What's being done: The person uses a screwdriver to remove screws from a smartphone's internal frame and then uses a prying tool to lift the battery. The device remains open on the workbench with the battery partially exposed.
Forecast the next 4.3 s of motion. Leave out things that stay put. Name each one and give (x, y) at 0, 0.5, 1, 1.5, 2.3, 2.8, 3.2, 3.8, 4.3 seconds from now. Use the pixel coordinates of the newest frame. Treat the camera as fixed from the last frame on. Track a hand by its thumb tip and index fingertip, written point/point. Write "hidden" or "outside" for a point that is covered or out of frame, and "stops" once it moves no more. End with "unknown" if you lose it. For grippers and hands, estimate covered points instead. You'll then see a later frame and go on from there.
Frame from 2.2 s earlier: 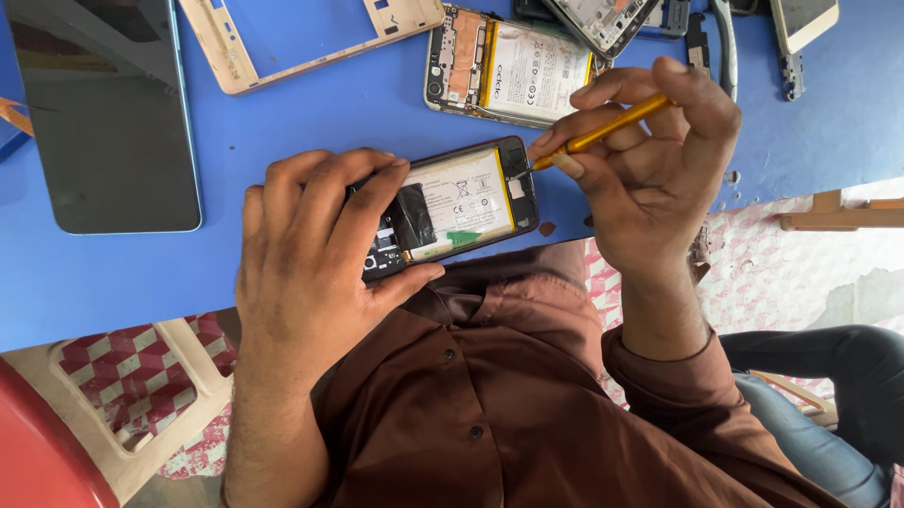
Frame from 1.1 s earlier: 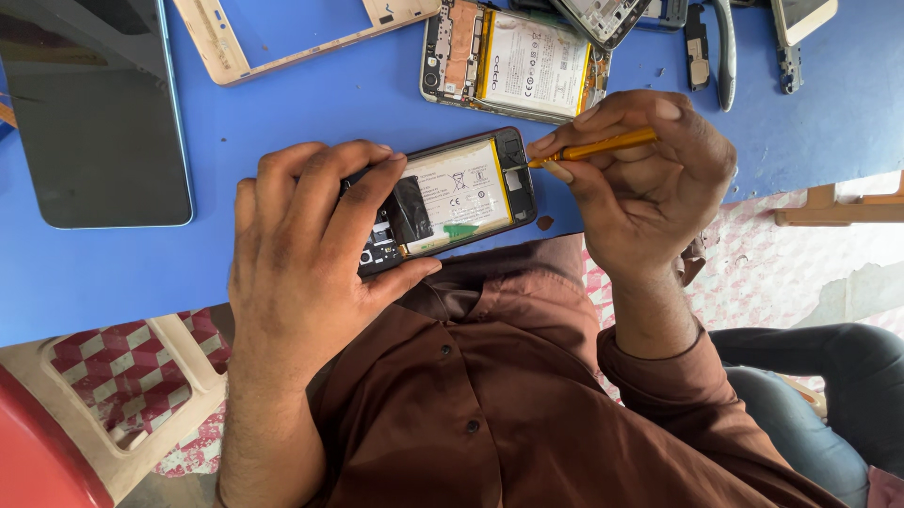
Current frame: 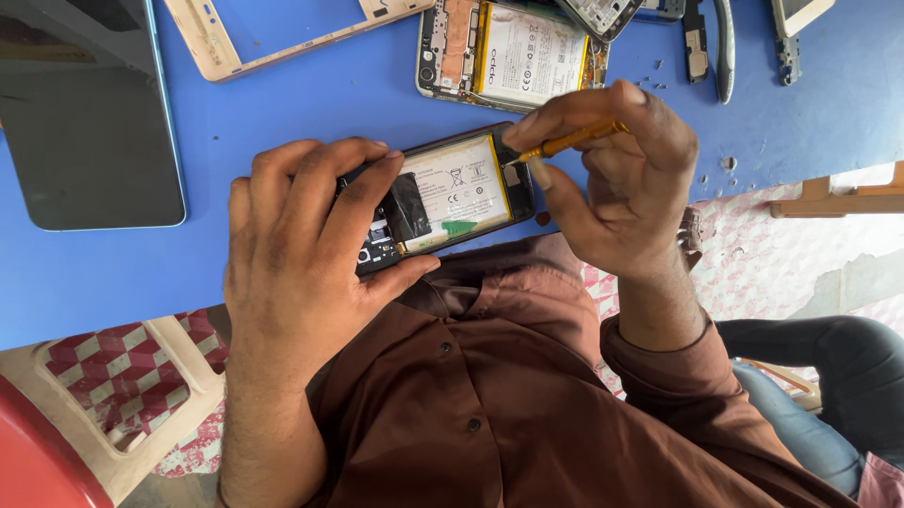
gold precision screwdriver: (572, 140) (609, 122) (582, 141) (590, 137) (584, 141) (574, 141) (564, 137) (579, 141) (572, 148)
right hand: (530, 160)/(630, 82) (562, 135)/(707, 45) (548, 150)/(658, 86) (555, 146)/(670, 88) (547, 147)/(658, 92) (522, 173)/(638, 91) (536, 148)/(627, 73) (550, 146)/(655, 85) (543, 155)/(643, 103)

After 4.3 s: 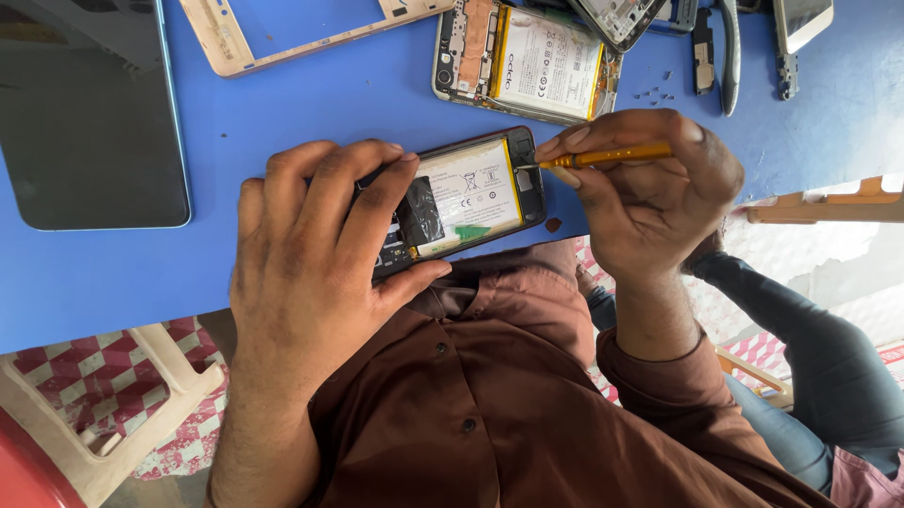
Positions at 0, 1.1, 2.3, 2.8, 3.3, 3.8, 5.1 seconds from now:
opened black and red smartphone with exposed battery: (446, 202) (445, 200) (448, 200) (444, 204) (450, 179) (457, 176) (409, 181)
gold precision screwdriver: (605, 157) (607, 167) (606, 147) (660, 128) (671, 129) (670, 138) (596, 267)
left hand: (442, 281)/(402, 171) (440, 284)/(403, 170) (442, 282)/(405, 167) (438, 279)/(408, 168) (436, 251)/(419, 136) (364, 184)/(414, 169) (409, 240)/(332, 194)
right hand: (568, 161)/(691, 116) (583, 166)/(694, 142) (557, 160)/(689, 92) (619, 135)/(783, 72) (628, 136)/(783, 70) (628, 151)/(776, 94) (560, 271)/(573, 237)

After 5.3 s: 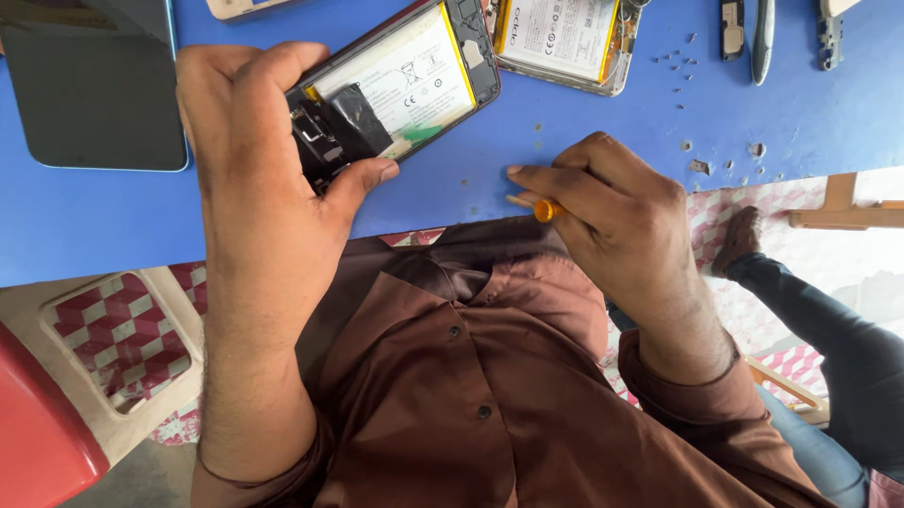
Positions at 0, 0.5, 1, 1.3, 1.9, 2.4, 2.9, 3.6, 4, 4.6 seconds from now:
opened black and red smartphone with exposed battery: (387, 93) (391, 96) (406, 103) (406, 103) (402, 95) (395, 118) (398, 116) (396, 101) (401, 86) (374, 86)
gold precision screwdriver: (547, 210) (553, 205) (750, 73) (818, 51) (769, 178) (507, 254) (539, 257) (509, 138) (418, 117) (425, 138)
left hand: (395, 173)/(310, 70) (411, 176)/(312, 53) (421, 183)/(340, 46) (415, 199)/(341, 49) (386, 213)/(345, 51) (386, 237)/(294, 56) (391, 227)/(311, 57) (398, 223)/(320, 54) (397, 223)/(326, 72) (357, 153)/(310, 70)
right hand: (532, 192)/(518, 167) (550, 182)/(535, 168) (716, 68)/(716, 64) (762, 59)/(767, 50) (772, 182)/(740, 164) (517, 239)/(493, 223) (550, 257)/(544, 247) (490, 139)/(592, 49) (428, 143)/(455, 51) (423, 165)/(411, 124)

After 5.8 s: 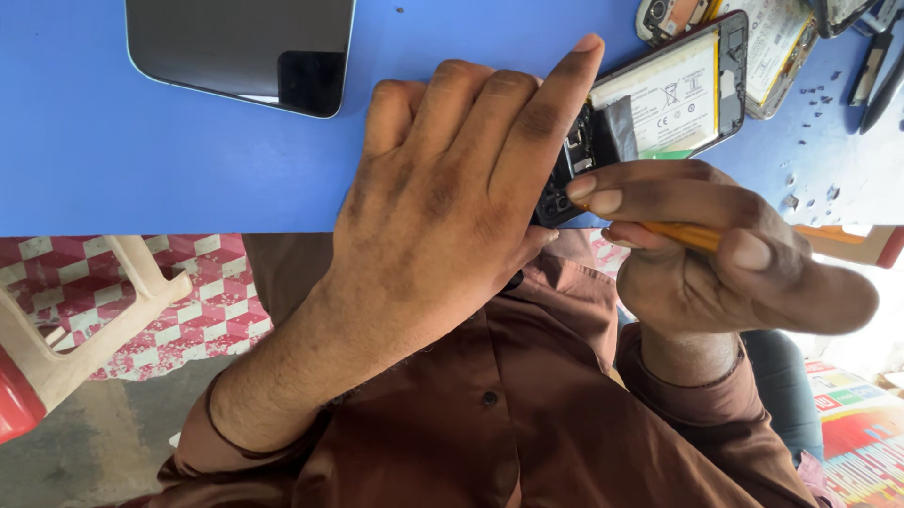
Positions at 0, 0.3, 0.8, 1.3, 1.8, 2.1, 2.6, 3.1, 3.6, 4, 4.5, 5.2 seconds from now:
opened black and red smartphone with exposed battery: (630, 121) (621, 125) (629, 122) (628, 122) (633, 121) (631, 124) (648, 128) (655, 134) (646, 134) (650, 132) stops
gold precision screwdriver: (664, 229) (642, 202) (646, 208) (641, 210) (626, 193) (636, 204) (635, 194) (648, 215) (658, 194) (654, 201) (712, 181) (695, 224)
left hand: (556, 202)/(565, 60) (561, 206)/(565, 59) (558, 196)/(565, 53) (569, 222)/(573, 57) (564, 233)/(578, 55) (558, 233)/(584, 52) (573, 233)/(592, 52) (564, 236)/(586, 37) (562, 231)/(582, 36) (565, 236)/(574, 22) (565, 235)/(577, 23) (570, 235)/(582, 27)
right hand: (600, 229)/(746, 217) (589, 237)/(730, 190) (581, 241)/(736, 196) (595, 212)/(712, 192) (590, 229)/(705, 180) (606, 243)/(683, 208) (584, 220)/(692, 175) (600, 228)/(736, 197) (596, 205)/(758, 148) (606, 223)/(756, 176) (613, 177)/(847, 101) (611, 194)/(827, 111)

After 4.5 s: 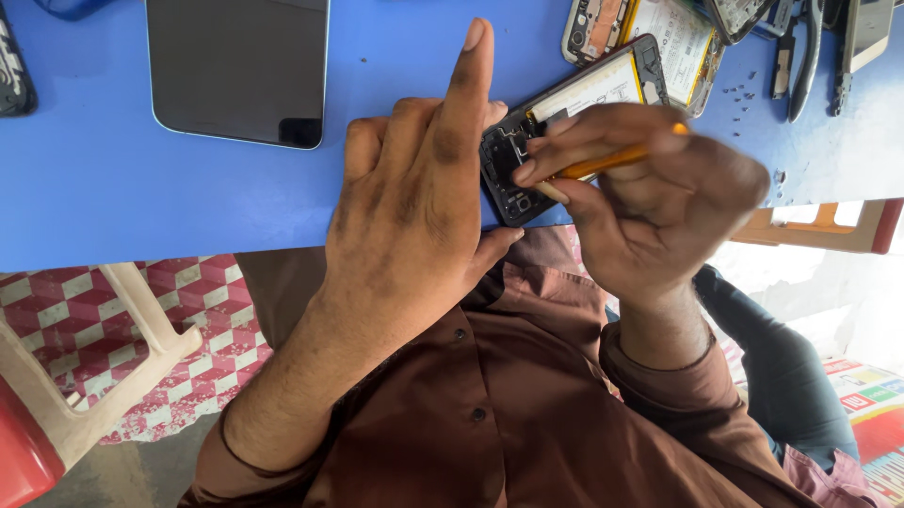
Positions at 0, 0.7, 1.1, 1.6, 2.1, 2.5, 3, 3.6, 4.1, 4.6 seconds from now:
gold precision screwdriver: (607, 161) (590, 195) (583, 203) (620, 171) (615, 180) (619, 182) (614, 183) (591, 197) (602, 180) (632, 178)
right hand: (541, 171)/(672, 83) (536, 184)/(633, 91) (528, 210)/(615, 142) (570, 173)/(681, 77) (559, 155)/(723, 68) (541, 134)/(742, 7) (546, 138)/(729, 22) (508, 220)/(655, 81) (533, 160)/(722, 11) (561, 145)/(750, 41)

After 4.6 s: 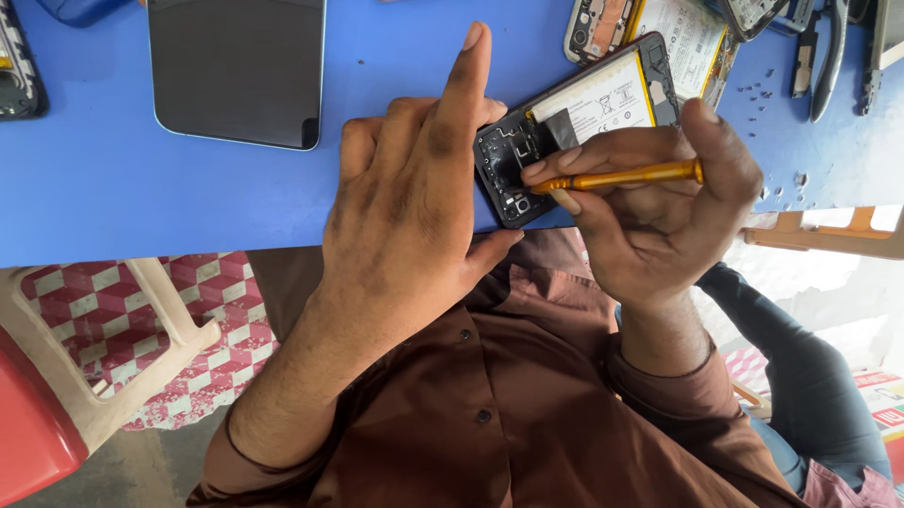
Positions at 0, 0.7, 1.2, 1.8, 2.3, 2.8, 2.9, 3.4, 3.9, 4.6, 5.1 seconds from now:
opened black and red smartphone with exposed battery: (572, 130) (577, 133) (599, 124) (673, 108) (650, 109) (633, 123) (637, 123) (655, 121) (651, 119) (508, 8) (502, 11)
gold precision screwdriver: (616, 178) (673, 189) (757, 196) (795, 143) (757, 125) (759, 159) (763, 162) (753, 165) (773, 164) (586, 188) (592, 191)
left hand: (520, 235)/(467, 52) (519, 236)/(473, 51) (516, 214)/(511, 28) (529, 164)/(671, 29) (516, 129)/(610, 7) (574, 156)/(583, 65) (566, 139)/(576, 74) (527, 114)/(559, 92) (543, 106)/(524, 85) (371, 1)/(369, 50) (391, 19)/(377, 35)
right hand: (549, 146)/(722, 36) (625, 158)/(846, 104) (748, 188)/(873, 125) (710, 158)/(797, 89) (681, 109)/(738, 98) (723, 116)/(742, 120) (726, 117)/(745, 122) (717, 115)/(744, 115) (692, 129)/(786, 93) (578, 161)/(563, 156) (606, 158)/(591, 156)

